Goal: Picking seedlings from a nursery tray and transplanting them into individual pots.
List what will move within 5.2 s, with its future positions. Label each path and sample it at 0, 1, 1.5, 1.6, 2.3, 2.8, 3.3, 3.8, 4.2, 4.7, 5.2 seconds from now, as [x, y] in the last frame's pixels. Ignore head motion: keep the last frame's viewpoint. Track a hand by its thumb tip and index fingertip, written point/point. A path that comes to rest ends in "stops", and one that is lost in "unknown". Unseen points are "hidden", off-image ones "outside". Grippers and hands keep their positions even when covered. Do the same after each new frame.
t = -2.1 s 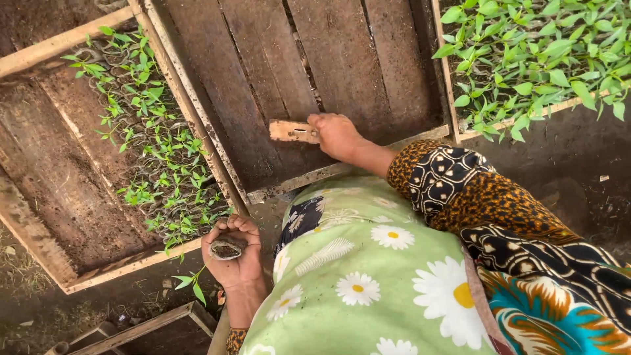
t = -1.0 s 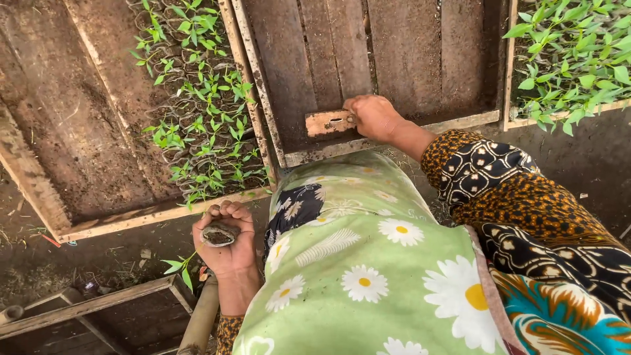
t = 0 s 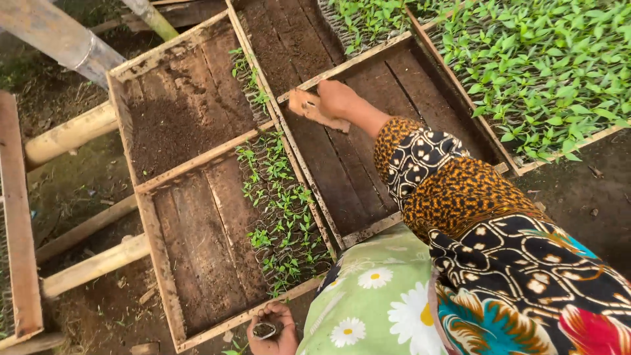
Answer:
flat orange wooden scraper: [318, 110] [415, 171] stops
bunch of leafy seedlings in soil sleeves: [263, 331] [306, 196] [312, 156] [316, 157] [319, 146] [339, 153] [333, 156] [344, 180] [353, 155] [343, 186] [257, 278]
small sprout in a soil sleeve: hidden hidden hidden hidden hidden hidden hidden hidden [327, 98] [308, 156] [236, 210]
left hand: [255, 315]/[257, 316] [289, 183]/[305, 186] [294, 147]/[307, 153] [298, 148]/[312, 153] [310, 135]/[316, 132] [329, 145]/[335, 147] [324, 149]/[331, 148] [334, 170]/[338, 170] [338, 137]/[326, 135] [324, 175]/[316, 171] [238, 265]/[234, 252]
right hand: [328, 104]/[329, 102] [358, 64]/[356, 70] unknown

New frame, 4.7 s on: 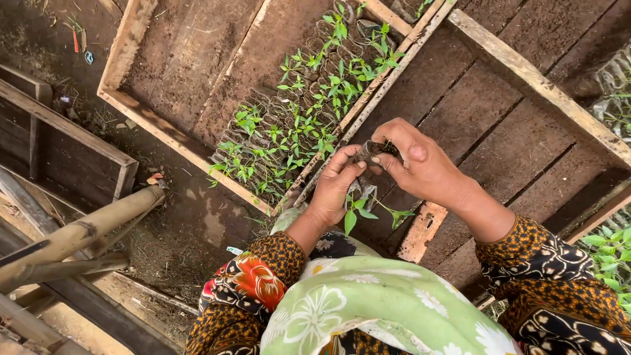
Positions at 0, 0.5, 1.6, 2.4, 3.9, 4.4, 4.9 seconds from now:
bunch of leafy seedlings in soil sleeves: [361, 194] [206, 163] [209, 110] [205, 114] [222, 111] [190, 144] [177, 163]
small sprout in a soil sleeve: [375, 152] [258, 82] [266, 82] hidden hidden hidden hidden
left hand: [365, 163]/[366, 147] [201, 136]/[213, 114] [212, 83]/[235, 80] [205, 95]/[226, 90] [210, 101]/[228, 90] [176, 131]/[196, 122] [161, 154]/[179, 135]
right hand: [378, 154]/[375, 136] [263, 86]/[248, 49] [276, 89]/[267, 74] [264, 81]/[249, 74] [215, 90]/[209, 94] [288, 77]/[285, 68] [279, 98]/[258, 88]

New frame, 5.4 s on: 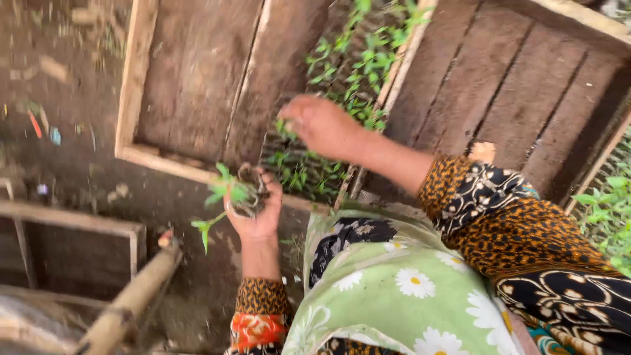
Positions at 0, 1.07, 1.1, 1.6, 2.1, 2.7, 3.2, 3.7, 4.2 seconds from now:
bunch of leafy seedlings in soil sleeves: [246, 193] [423, 131] [423, 129] [430, 122] [407, 138] [370, 173] [361, 173] [403, 126] [444, 96]
gray soil sleeve without a plant: hidden hidden hidden outside outside [410, 29] [464, 63] [474, 59] [474, 59]
left hand: [232, 182]/[246, 166] [416, 114]/[433, 106] [417, 112]/[434, 103] [425, 105]/[438, 98] [401, 121]/[416, 114] [361, 159]/[378, 151] [352, 158]/[369, 151] [396, 111]/[415, 104] [444, 76]/[454, 70]
right hand: [292, 124]/[280, 122] outside outside [578, 0]/outside outside [417, 39]/outside [470, 61]/[466, 50] outside [576, 1]/outside

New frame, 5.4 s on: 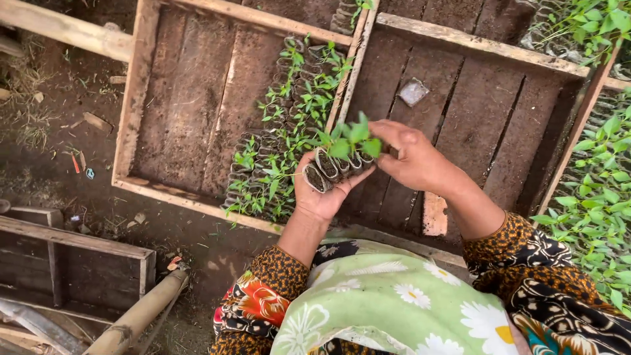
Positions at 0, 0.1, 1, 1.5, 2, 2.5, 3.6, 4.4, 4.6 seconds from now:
bunch of leafy seedlings in soil sleeves: [335, 164] [319, 180] [147, 311] [75, 289] [15, 239] [20, 235] [158, 216] [323, 235] [327, 240]
left hand: [321, 147]/[340, 137] [304, 166]/[322, 159] [145, 285]/[160, 273] [67, 297]/[75, 276] [17, 241]/[25, 224] [17, 234]/[35, 223] [78, 188]/[108, 194] [139, 192]/[166, 196] [124, 185]/[143, 208]
right hand: [379, 152]/[358, 124] [352, 173]/[328, 145] [156, 335]/[119, 317] [62, 294]/[62, 256] outside outside/[27, 218] [123, 236]/[175, 204] [297, 250]/[333, 241] [302, 242]/[334, 247]

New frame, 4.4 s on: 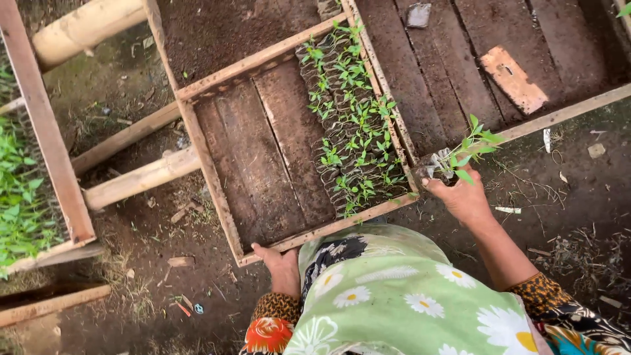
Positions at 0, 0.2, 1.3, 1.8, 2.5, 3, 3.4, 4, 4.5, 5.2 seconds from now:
bunch of leafy seedlings in soil sleeves: [443, 166] [451, 163] [270, 152] [208, 117] [215, 122] [199, 116] [219, 125] [205, 117] stops
left hand: [260, 262]/[279, 257] [253, 249]/[274, 267] [237, 244]/[255, 244] [244, 245]/[252, 253] [229, 141]/[227, 133] [217, 136]/[212, 131] [232, 137]/[225, 131] [194, 129]/[195, 123] [216, 125]/[218, 106] [120, 115]/[103, 100]
right hand: [432, 193]/[455, 167] [433, 176]/[461, 170] [276, 168]/[275, 133] [214, 138]/[204, 100] [223, 108]/[219, 98] [214, 113]/[208, 112] [229, 126]/[225, 113] [224, 130]/[225, 122] [246, 171]/[243, 163] [276, 192]/[274, 185]

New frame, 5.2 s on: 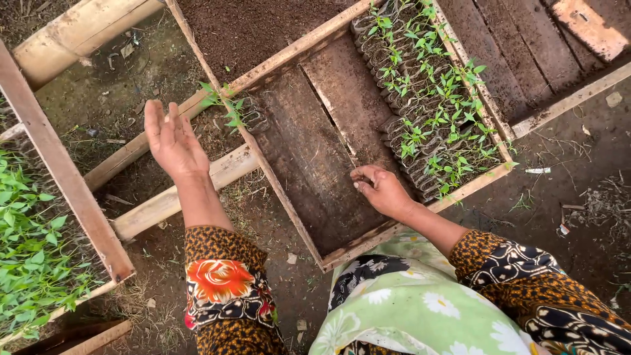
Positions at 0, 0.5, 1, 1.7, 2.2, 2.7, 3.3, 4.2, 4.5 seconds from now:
flat orange wooden scraper: [590, 27] [590, 27] [590, 27] [590, 27] [590, 27] [590, 27] [590, 27] [590, 27] [568, 38]
left hand: [168, 120]/[145, 104] [218, 184]/[204, 168] [331, 203]/[317, 192] [375, 224]/[363, 209] [383, 231]/[371, 217] [440, 150]/[416, 142] [500, 110]/[495, 96] [443, 180]/[423, 178] [520, 233]/[477, 226]
right hand: [357, 184]/[352, 176] [370, 190]/[367, 193] [443, 158]/[446, 166] [539, 177]/[538, 182] [551, 175]/[549, 181] [529, 1]/[519, 3] outside outside [574, 67]/[584, 32]

